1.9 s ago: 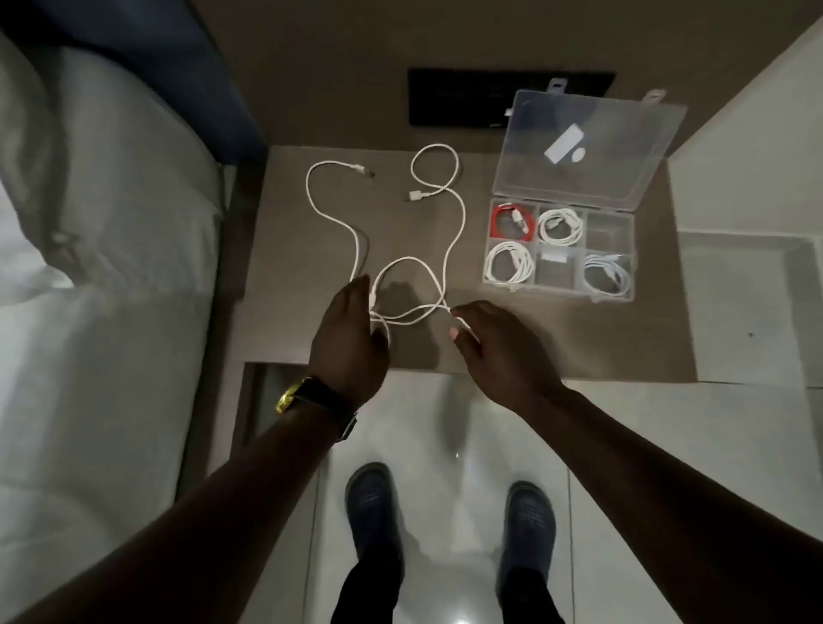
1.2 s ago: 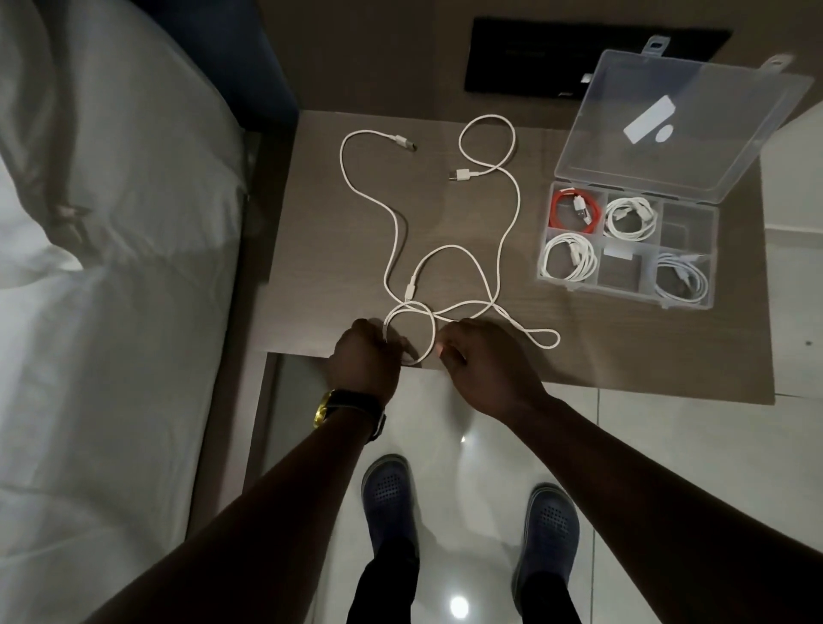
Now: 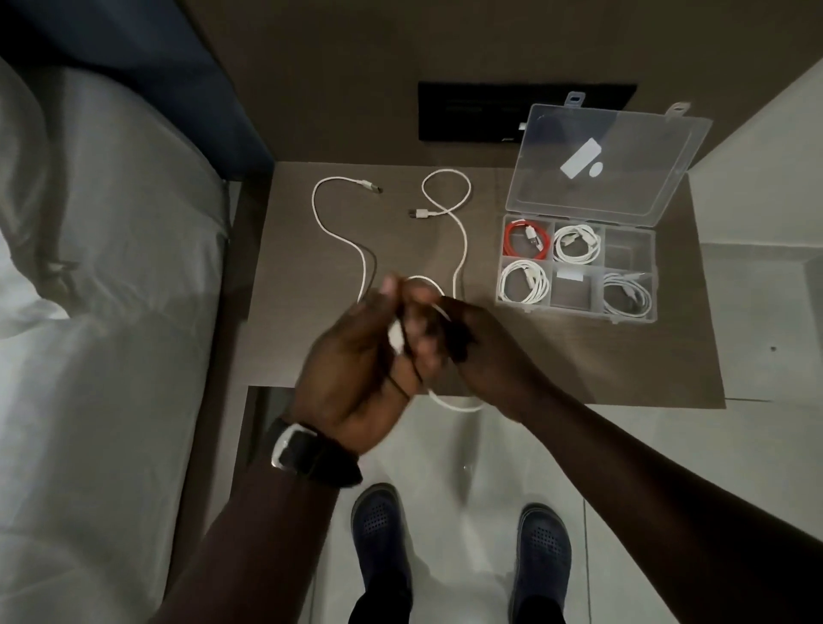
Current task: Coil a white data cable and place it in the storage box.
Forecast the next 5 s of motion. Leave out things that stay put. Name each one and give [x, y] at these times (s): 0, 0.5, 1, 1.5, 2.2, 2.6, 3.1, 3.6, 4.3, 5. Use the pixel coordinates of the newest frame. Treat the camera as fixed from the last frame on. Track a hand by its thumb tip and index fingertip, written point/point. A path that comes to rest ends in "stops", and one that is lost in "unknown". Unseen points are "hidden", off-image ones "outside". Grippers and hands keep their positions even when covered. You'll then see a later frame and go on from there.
white data cable: [437, 293] [462, 315] [435, 308] [459, 313] [484, 313] [541, 318] [523, 347] [535, 330] [557, 358] [556, 364]
left hand: [401, 287]/[440, 303] [451, 303]/[459, 350] [378, 236]/[396, 228] [407, 224]/[425, 236] [441, 243]/[469, 257] [559, 300]/[562, 353] [526, 294]/[556, 300] [567, 329]/[578, 368] [583, 350]/[588, 381] [541, 335]/[552, 336]
right hand: [433, 339]/[410, 332] [465, 308]/[477, 323] [441, 344]/[457, 350] [469, 290]/[463, 310] [506, 389]/[506, 400] [577, 289]/[563, 298] [550, 411]/[534, 403] [568, 342]/[584, 331] [597, 328]/[580, 338] [586, 326]/[557, 338]

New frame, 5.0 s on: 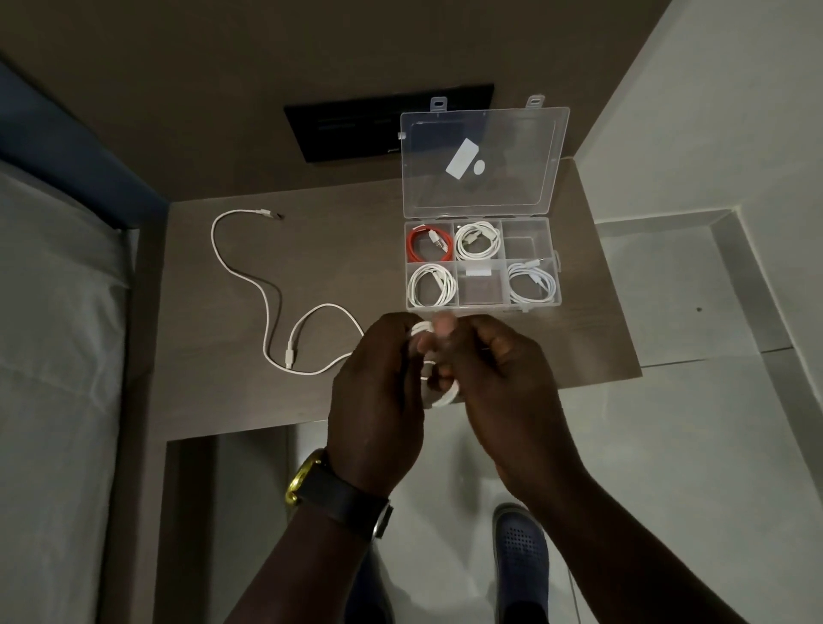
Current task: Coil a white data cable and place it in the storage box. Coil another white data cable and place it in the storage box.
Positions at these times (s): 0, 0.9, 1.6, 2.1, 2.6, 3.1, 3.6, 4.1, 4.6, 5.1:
white data cable: [433, 364] [534, 256] [530, 236] [526, 243] [522, 241] [525, 241] [521, 239] stops
white data cable: [267, 354] [267, 354] [267, 354] [267, 354] [267, 354] [267, 354] [267, 354] [267, 354] [267, 354] [308, 370]
left hand: [411, 337]/[424, 337] [529, 246]/[523, 262] [509, 235]/[513, 214] [514, 234]/[514, 215] [504, 244]/[511, 216] [497, 242]/[509, 221] [508, 251]/[513, 239] [495, 245]/[505, 232] [343, 377]/[349, 362] [282, 356]/[289, 342]
right hand: [443, 322]/[425, 338] [554, 242]/[547, 225] [551, 226]/[535, 223] [537, 259]/[538, 246] [529, 252]/[552, 239] [533, 250]/[547, 235] [531, 240]/[531, 246] [548, 236]/[539, 225] [483, 288]/[472, 283] [409, 367]/[404, 365]

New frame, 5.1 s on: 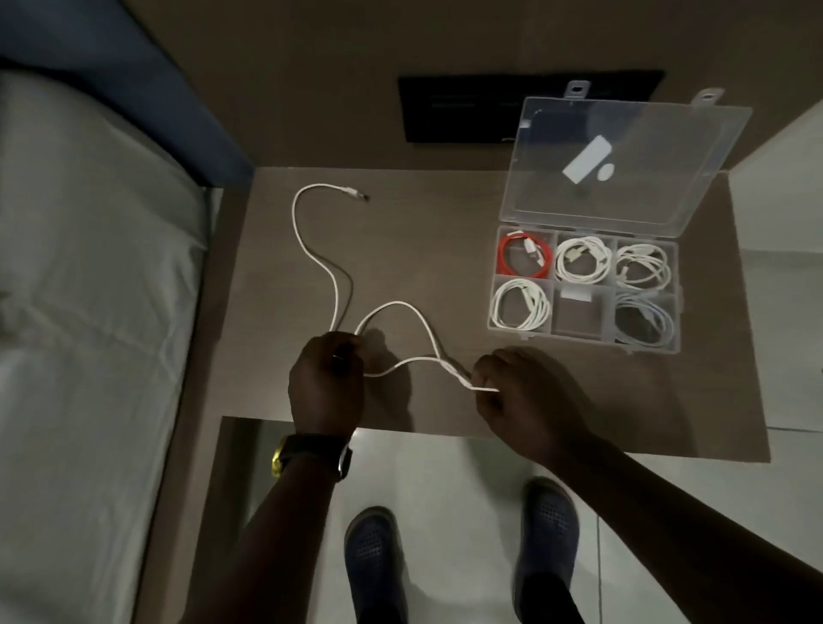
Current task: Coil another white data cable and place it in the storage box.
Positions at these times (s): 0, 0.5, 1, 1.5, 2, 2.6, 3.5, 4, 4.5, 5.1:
white data cable: [373, 373] [381, 361] [409, 377] [423, 410] [414, 322] [424, 355] [440, 322] [429, 333] [417, 303] [436, 312]
left hand: [350, 356]/[360, 342] [369, 370]/[362, 353] [408, 334]/[401, 356] [370, 270]/[388, 256] [369, 279]/[394, 275] [415, 314]/[431, 337] [402, 373]/[409, 394] [387, 312]/[394, 313] [392, 327]/[385, 336] [401, 322]/[397, 326]
right hand: [486, 397]/[481, 393] [475, 376]/[484, 377] [457, 377]/[451, 315] [430, 324]/[424, 337] [468, 327]/[455, 326] [418, 412]/[412, 330] [534, 276]/[540, 162] [429, 312]/[435, 335] [504, 258]/[509, 279] [517, 253]/[531, 237]

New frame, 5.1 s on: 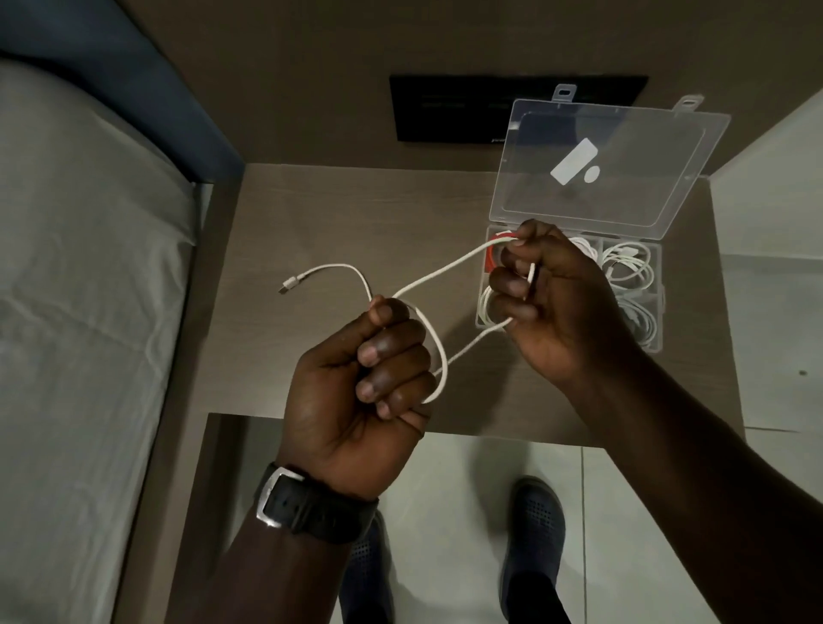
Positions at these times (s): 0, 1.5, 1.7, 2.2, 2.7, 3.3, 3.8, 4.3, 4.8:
white data cable: [424, 309] [358, 300] [444, 291] [359, 277] [461, 278] [394, 290] [457, 333] [480, 366] [477, 346]
left hand: [389, 317]/[385, 321] [349, 248]/[380, 264] [425, 291]/[448, 346] [337, 230]/[372, 229] [441, 296]/[452, 366] [406, 291]/[432, 326] [452, 310]/[464, 353] [461, 339]/[473, 364] [461, 334]/[459, 338]
right hand: [504, 252]/[518, 236] [431, 358]/[432, 370] [457, 277]/[453, 282] [419, 345]/[412, 364] [470, 264]/[481, 264] [448, 386]/[433, 382] [467, 322]/[469, 313] [476, 297]/[479, 301] [460, 353]/[458, 355]

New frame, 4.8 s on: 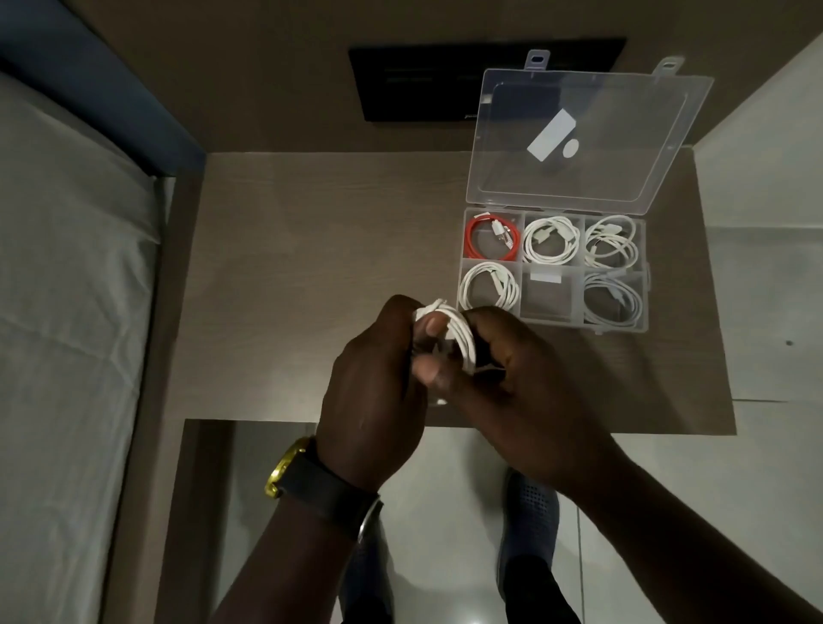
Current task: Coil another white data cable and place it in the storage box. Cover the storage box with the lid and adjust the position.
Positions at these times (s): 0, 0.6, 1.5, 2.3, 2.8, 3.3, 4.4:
white data cable: [446, 341] [578, 298] [574, 298] [584, 292] stops
left hand: [434, 327]/[434, 331] [540, 300]/[535, 292] [532, 284]/[540, 278] [490, 214]/[493, 197] [465, 185]/[484, 190] [486, 302]/[480, 265] [503, 324]/[487, 266]
right hand: [432, 348]/[433, 349] [587, 288]/[583, 288] [578, 291]/[573, 279] [683, 168]/[686, 148] [708, 229]/[694, 211] [636, 320]/[645, 284] [619, 329]/[627, 289]

